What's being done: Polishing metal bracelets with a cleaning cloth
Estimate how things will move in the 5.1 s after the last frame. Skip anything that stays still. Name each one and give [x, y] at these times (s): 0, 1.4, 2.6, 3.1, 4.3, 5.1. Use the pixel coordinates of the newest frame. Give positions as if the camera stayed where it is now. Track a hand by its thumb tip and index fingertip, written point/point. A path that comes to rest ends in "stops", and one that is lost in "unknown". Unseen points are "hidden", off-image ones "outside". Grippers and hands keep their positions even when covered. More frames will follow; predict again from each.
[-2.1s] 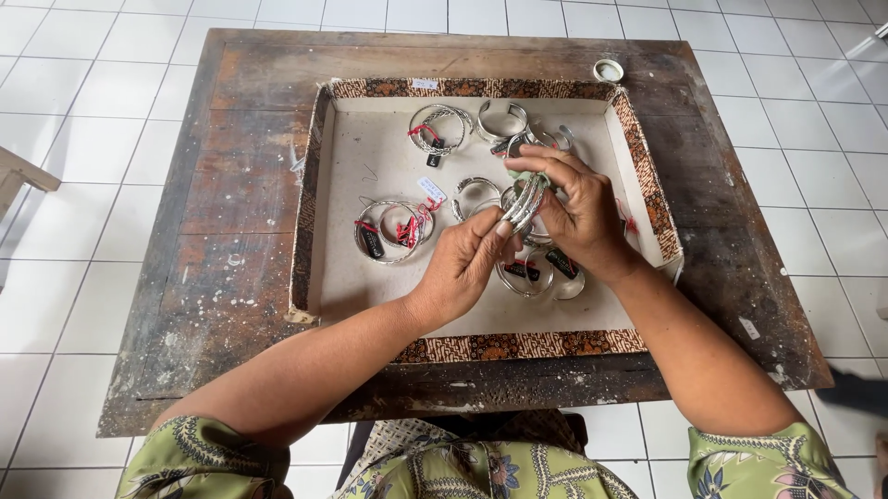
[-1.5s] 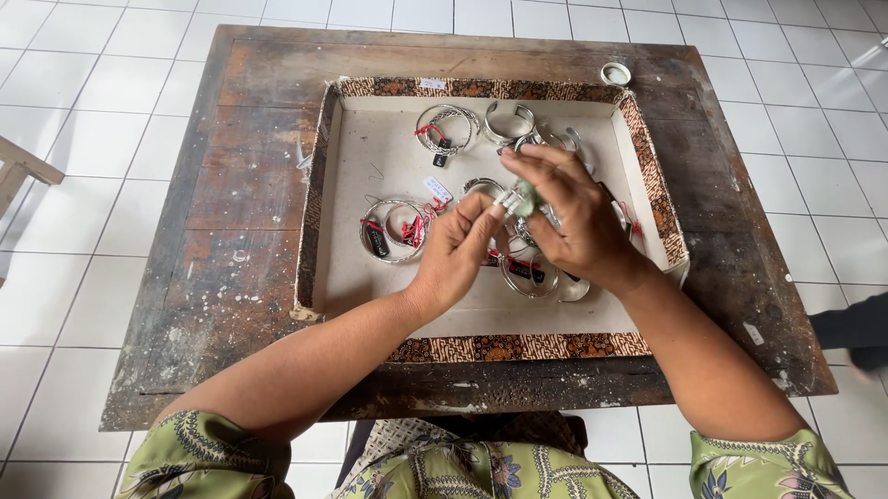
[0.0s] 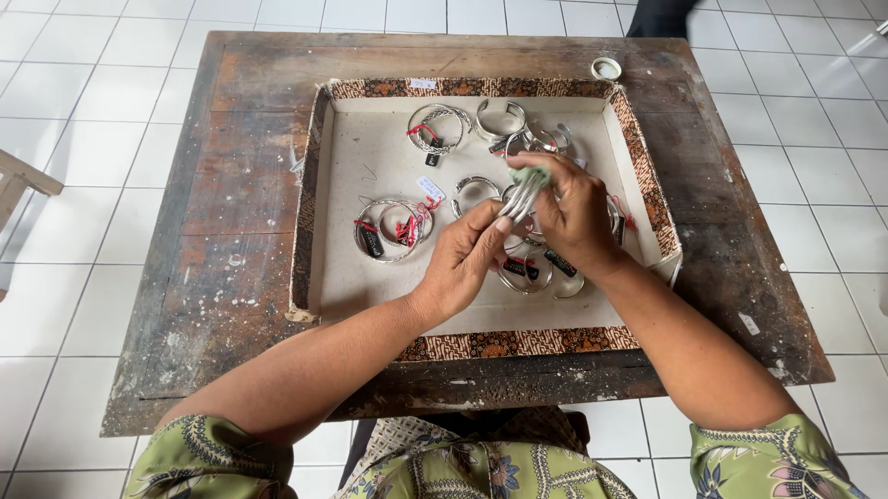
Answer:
green polishing cloth: [527, 176] [527, 178] [537, 173] [515, 205] [532, 185] [529, 186]
left hand: [507, 219]/[519, 231] [518, 224]/[528, 221] [511, 228]/[519, 249] [508, 227]/[516, 246] [508, 229]/[518, 253] [518, 226]/[518, 255]
right hand: [540, 176]/[512, 163] [525, 175]/[502, 179] [542, 180]/[513, 168] [524, 192]/[498, 170] [540, 193]/[505, 167] [547, 182]/[512, 164]

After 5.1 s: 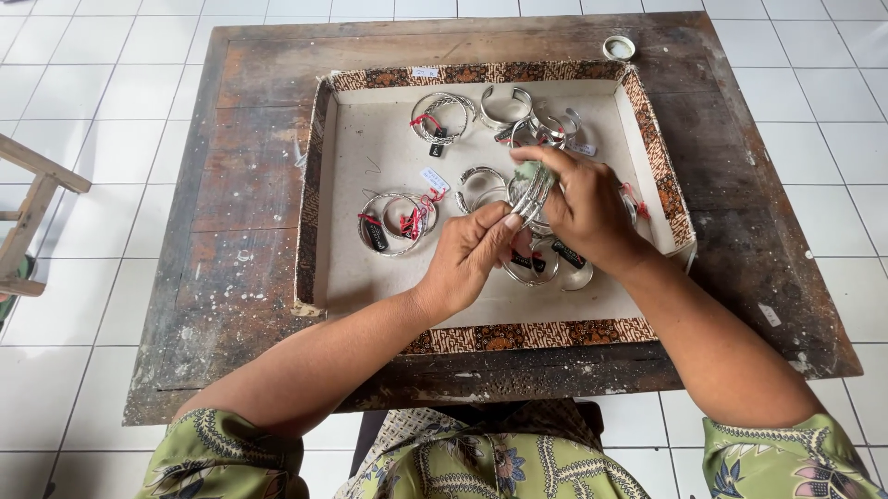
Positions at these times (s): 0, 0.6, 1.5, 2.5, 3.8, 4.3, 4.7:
multi-band silver cuff bracelet: [530, 197] [527, 191] [503, 183] [526, 214] [530, 219] [517, 226] hidden
green polishing cloth: [529, 175] [548, 167] [536, 174] [541, 202] [536, 213] hidden hidden
left hand: [517, 217]/[518, 246] [511, 207]/[522, 231] [468, 187]/[487, 205] [514, 216]/[513, 234] [514, 228]/[519, 241] [514, 229]/[516, 247] [512, 228]/[511, 245]
right hand: [547, 170]/[511, 152] [547, 164]/[517, 146] [528, 177]/[510, 183] [523, 183]/[519, 212] [525, 178]/[533, 216] [508, 193]/[527, 217] [486, 204]/[522, 215]

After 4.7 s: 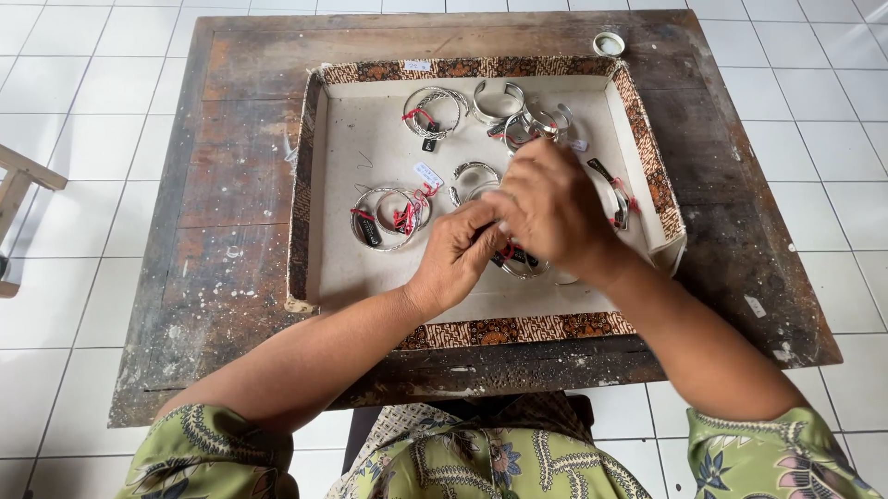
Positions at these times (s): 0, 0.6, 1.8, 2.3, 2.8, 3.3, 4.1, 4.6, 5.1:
multi-band silver cuff bracelet: hidden hidden [528, 197] [511, 187] [521, 193] [505, 196] [458, 186] [463, 187] [424, 174]
green polishing cloth: hidden hidden [554, 180] [555, 163] [567, 154] [531, 181] [478, 220] [478, 191] [437, 198]
left hand: [504, 221]/[504, 239] [509, 227]/[511, 235] [508, 214]/[508, 230] [492, 199]/[495, 225] [505, 206]/[505, 227] [482, 189]/[499, 159] [451, 166]/[456, 146] [455, 166]/[457, 150] [393, 155]/[423, 144]
right hand: [479, 198]/[514, 209] [484, 197]/[513, 218] [545, 135]/[542, 185] [529, 149]/[536, 164] [548, 132]/[557, 131] [529, 159]/[527, 205] [484, 216]/[462, 208] [488, 202]/[486, 192] [441, 202]/[437, 192]

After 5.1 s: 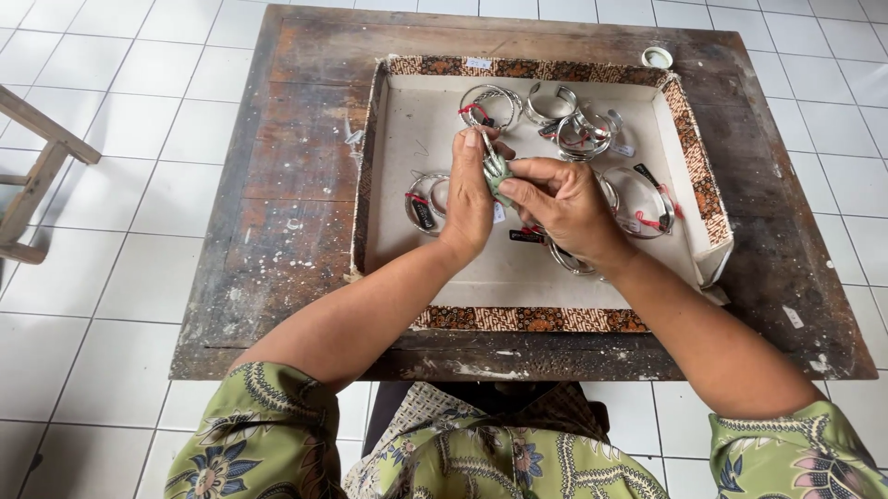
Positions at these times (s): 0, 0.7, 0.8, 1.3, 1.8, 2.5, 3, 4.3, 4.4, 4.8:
multi-band silver cuff bracelet: [490, 158] [508, 172] [514, 167] [570, 163] [558, 149] [576, 170] [590, 166] [584, 164] [579, 163] [586, 169]
green polishing cloth: [499, 182] [524, 182] [532, 176] [580, 129] [579, 154] [589, 140] [590, 143] [574, 149] [569, 146] [577, 155]
left hand: [465, 137]/[489, 131] [484, 138]/[495, 146] [493, 132]/[500, 139] [560, 191]/[568, 201] [543, 175]/[555, 196] [569, 187]/[578, 214] [583, 199]/[574, 224] [565, 186]/[572, 188] [562, 186]/[564, 197] [589, 192]/[577, 221]
right hand: [504, 185]/[500, 177] [512, 202]/[520, 190] [523, 193]/[525, 179] [586, 134]/[577, 124] [573, 170]/[560, 145] [600, 141]/[580, 121] [591, 136]/[618, 137] [560, 148]/[583, 146] [554, 154]/[579, 149] [609, 158]/[594, 145]

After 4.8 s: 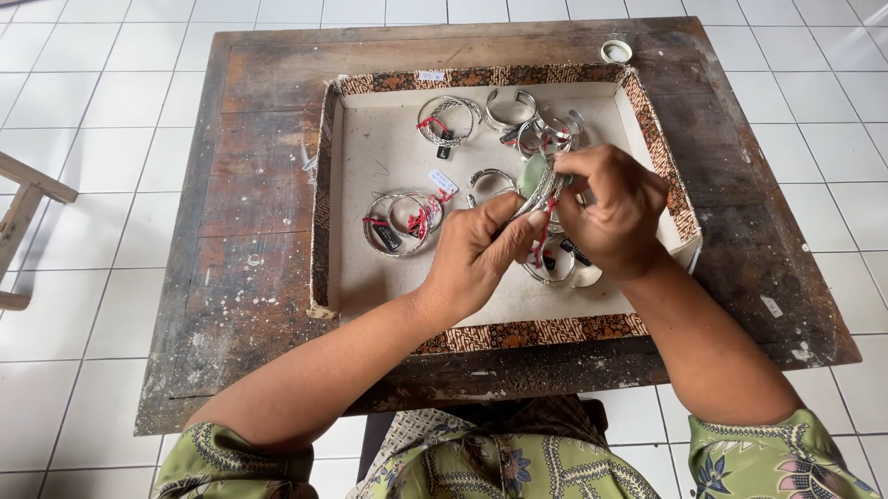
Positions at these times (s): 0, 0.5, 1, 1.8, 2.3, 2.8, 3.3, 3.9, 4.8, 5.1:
multi-band silver cuff bracelet: [541, 190] [532, 182] [530, 183] [504, 165] [527, 193] [493, 191] [486, 188] [486, 188] [498, 191] [494, 191]
green polishing cloth: [533, 175] [542, 155] [542, 158] [542, 165] [554, 185] [529, 177] [509, 181] [509, 185] [518, 185] [523, 195]
left hand: [545, 217]/[537, 246] [531, 214]/[530, 230] [528, 210]/[520, 244] [483, 180]/[496, 191] [516, 205]/[520, 204] [495, 179]/[478, 136] [479, 179]/[493, 160] [478, 178]/[497, 163] [489, 183]/[513, 160] [474, 174]/[497, 149]
right hand: [566, 174]/[548, 163] [538, 164]/[542, 162] [539, 169]/[555, 153] [532, 170]/[539, 158] [551, 193]/[540, 181] [511, 191]/[520, 181] [486, 190]/[497, 184] [489, 198]/[499, 199] [499, 206]/[498, 191] [517, 213]/[507, 202]

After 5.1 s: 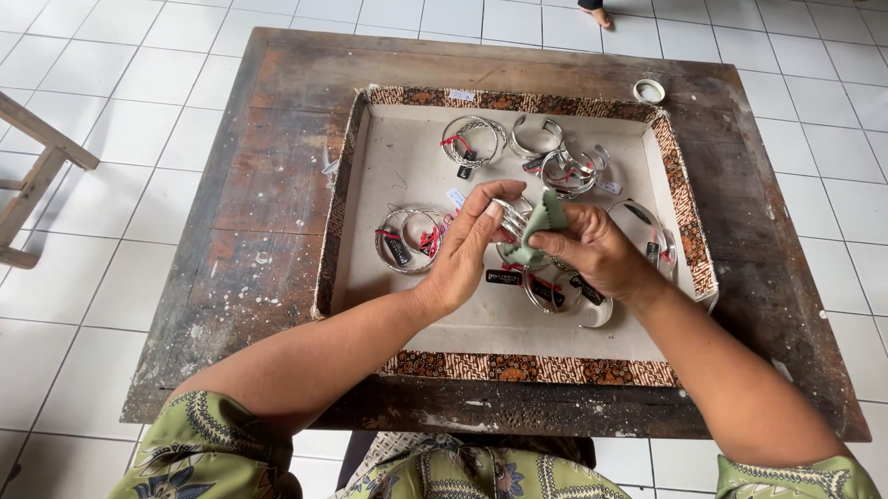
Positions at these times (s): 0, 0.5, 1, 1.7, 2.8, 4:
left hand: [494, 205]/[520, 181] [502, 209]/[521, 185] [508, 210]/[523, 186] [507, 212]/[515, 178] [491, 199]/[503, 186] [510, 214]/[529, 178]
right hand: [532, 246]/[523, 233] [526, 230]/[519, 216] [516, 224]/[514, 208] [509, 241]/[510, 223] [506, 250]/[511, 235] [525, 232]/[528, 210]

